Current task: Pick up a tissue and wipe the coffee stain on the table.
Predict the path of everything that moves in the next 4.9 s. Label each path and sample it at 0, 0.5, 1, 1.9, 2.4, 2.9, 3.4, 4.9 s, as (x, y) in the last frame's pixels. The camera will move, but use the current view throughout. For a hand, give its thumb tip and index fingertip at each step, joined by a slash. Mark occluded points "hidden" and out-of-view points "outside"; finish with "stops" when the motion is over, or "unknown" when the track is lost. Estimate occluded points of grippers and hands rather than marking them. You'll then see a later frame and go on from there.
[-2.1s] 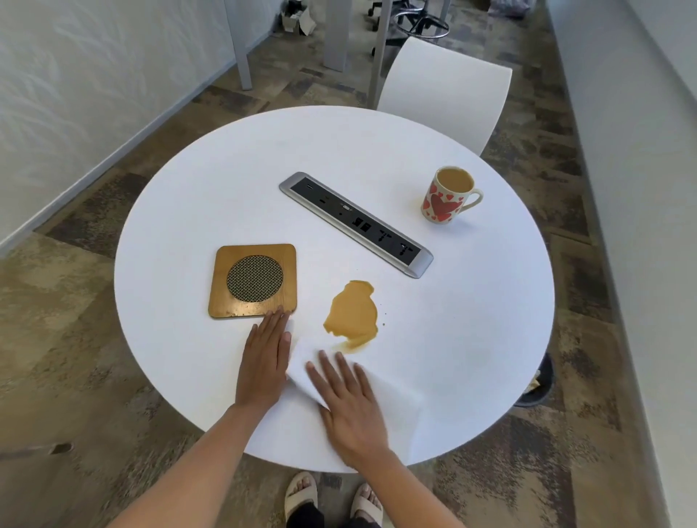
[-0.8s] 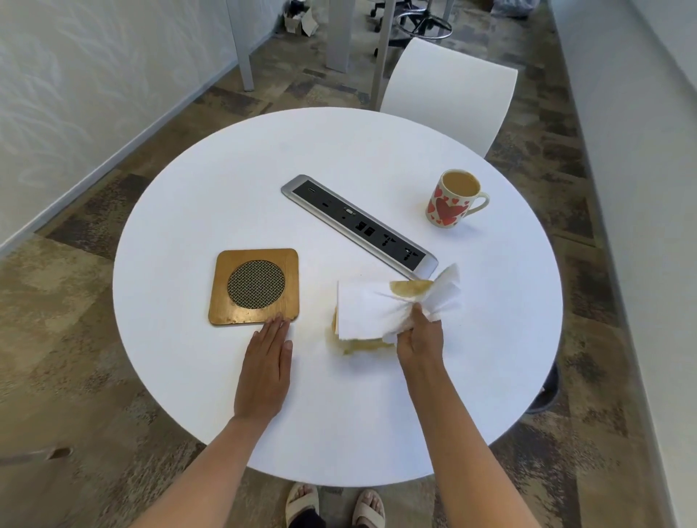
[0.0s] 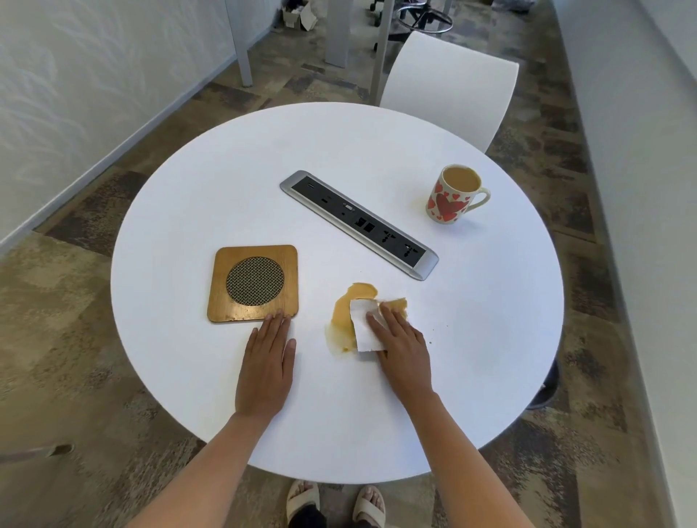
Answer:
white paper tissue: (376, 323) (375, 315) (402, 314) (338, 328) (435, 356) (371, 334) (365, 341) (420, 324)
left hand: (292, 339)/(286, 317) (296, 326)/(290, 307) (296, 325)/(291, 304) (294, 323)/(289, 300) (288, 344)/(282, 318) (285, 353)/(279, 325) stops
right hand: (384, 337)/(371, 312) (361, 334)/(370, 324) (415, 335)/(400, 303) (358, 344)/(317, 331) (431, 382)/(428, 335) (378, 340)/(374, 327) (365, 370)/(360, 336) (415, 366)/(416, 326)

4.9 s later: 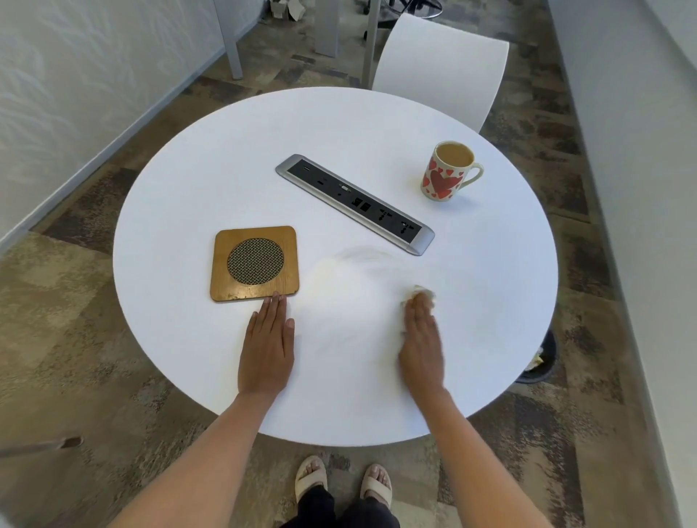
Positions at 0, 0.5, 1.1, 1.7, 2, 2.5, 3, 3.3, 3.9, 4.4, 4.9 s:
white paper tissue: (419, 296) (393, 343) (299, 324) (308, 253) (344, 234) (404, 255) (499, 300) (404, 315) (378, 290) (374, 307) (363, 244)
left hand: (289, 321)/(280, 298) (287, 323)/(279, 299) (288, 319)/(279, 295) (296, 301)/(288, 280) stops
right hand: (416, 336)/(415, 298) (426, 379)/(392, 349) (318, 357)/(288, 331) (315, 282)/(301, 255) (353, 259)/(339, 230) (415, 283)/(400, 252) (485, 331)/(497, 298) (401, 349)/(397, 311) (398, 309)/(382, 285) (387, 317)/(374, 309) (371, 251)/(363, 234)

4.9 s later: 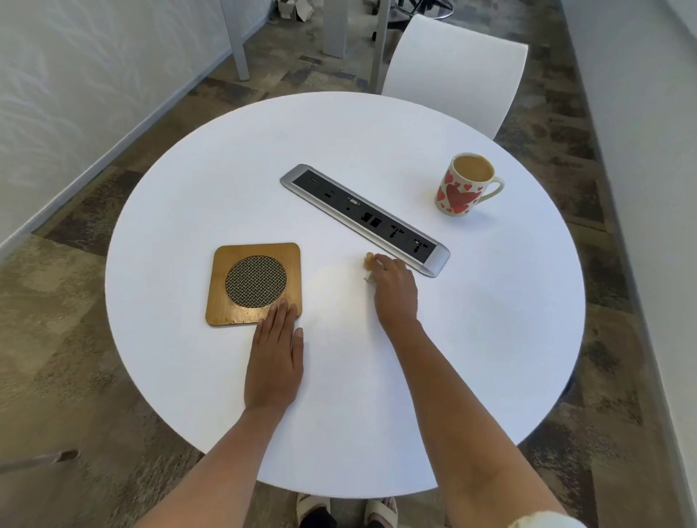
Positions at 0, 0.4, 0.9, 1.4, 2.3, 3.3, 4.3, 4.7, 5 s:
white paper tissue: (371, 265) (303, 326) (403, 313) (358, 380) (352, 275) (520, 299) (375, 434) (499, 344) (491, 324)
left hand: (298, 328)/(293, 305) (297, 327)/(292, 306) (293, 329)/(290, 306) (287, 329)/(291, 307) (316, 323)/(313, 300) (318, 321)/(312, 300) (317, 331)/(315, 307) (353, 319)/(354, 292) (455, 326)/(460, 319)
right hand: (380, 273)/(372, 254) (315, 349)/(307, 333) (411, 327)/(395, 318) (357, 427)/(353, 386) (369, 287)/(357, 267) (532, 328)/(524, 295) (415, 450)/(374, 424) (501, 353)/(504, 330) (485, 331)/(496, 310)

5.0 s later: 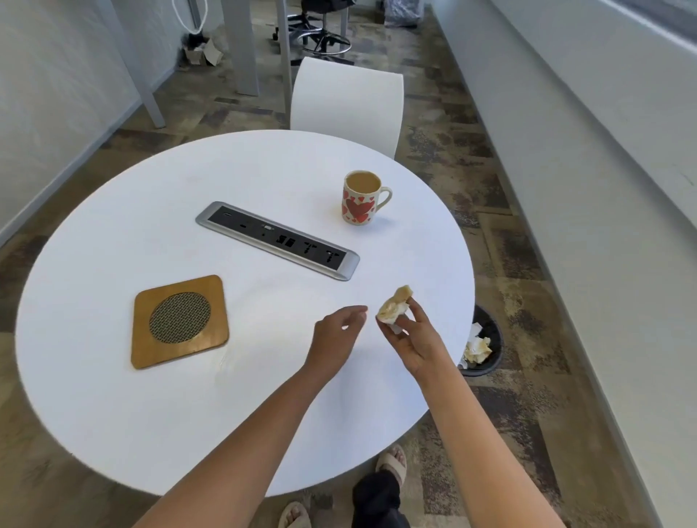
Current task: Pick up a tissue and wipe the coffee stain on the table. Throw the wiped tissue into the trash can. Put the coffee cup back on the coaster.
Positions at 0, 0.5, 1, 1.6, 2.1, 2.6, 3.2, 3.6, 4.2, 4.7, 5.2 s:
white paper tissue: (394, 307) (433, 278) (484, 255) (526, 276) hidden hidden hidden hidden hidden hidden hidden
square wooden coaster with mesh center: (180, 319) (180, 319) (180, 319) (180, 319) (180, 319) (180, 319) (180, 319) (195, 317) (206, 309) (291, 314) (313, 325)
left hand: (362, 314)/(367, 308) (432, 265)/(431, 274) (450, 247)/(452, 245) (449, 260)/(437, 250) (441, 263)/(436, 248) (392, 245)/(394, 240) (212, 282)/(214, 278) (141, 315)/(131, 310) (141, 308)/(155, 325) (239, 306)/(251, 313) (271, 317)/(280, 321)
right hand: (389, 314)/(397, 294) (436, 277)/(433, 264) (487, 257)/(489, 249) (542, 278)/(529, 263) (515, 260)/(517, 266) (453, 221)/(452, 227) (272, 265)/(273, 267) (222, 303)/(234, 293) (230, 298)/(241, 286) (319, 302)/(325, 292) (343, 314)/(349, 304)

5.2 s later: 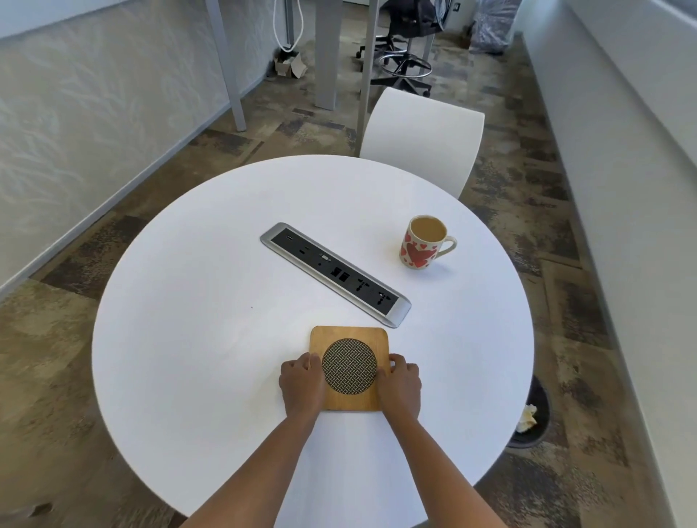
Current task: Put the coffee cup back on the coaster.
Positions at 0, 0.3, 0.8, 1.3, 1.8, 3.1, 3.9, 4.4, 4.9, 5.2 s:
coffee mug with red hearts: (423, 242) (423, 242) (423, 242) (425, 240) (426, 241) (379, 277) (357, 343) (356, 349) stops
left hand: (311, 356)/(318, 360) (306, 356)/(311, 355) (377, 266)/(370, 254) (436, 244)/(414, 214) (437, 253)/(416, 215) (396, 297)/(376, 247) (382, 366)/(349, 314) (380, 374)/(349, 319) (378, 373)/(345, 318) (378, 374)/(340, 316)
right hand: (382, 367)/(390, 355) (388, 362)/(395, 352) (442, 256)/(446, 255) (458, 228)/(454, 237) (456, 232)/(446, 246) (418, 264)/(407, 283) (394, 331)/(386, 349) (392, 336)/(385, 354) (392, 337)/(381, 348) (392, 338)/(379, 347)

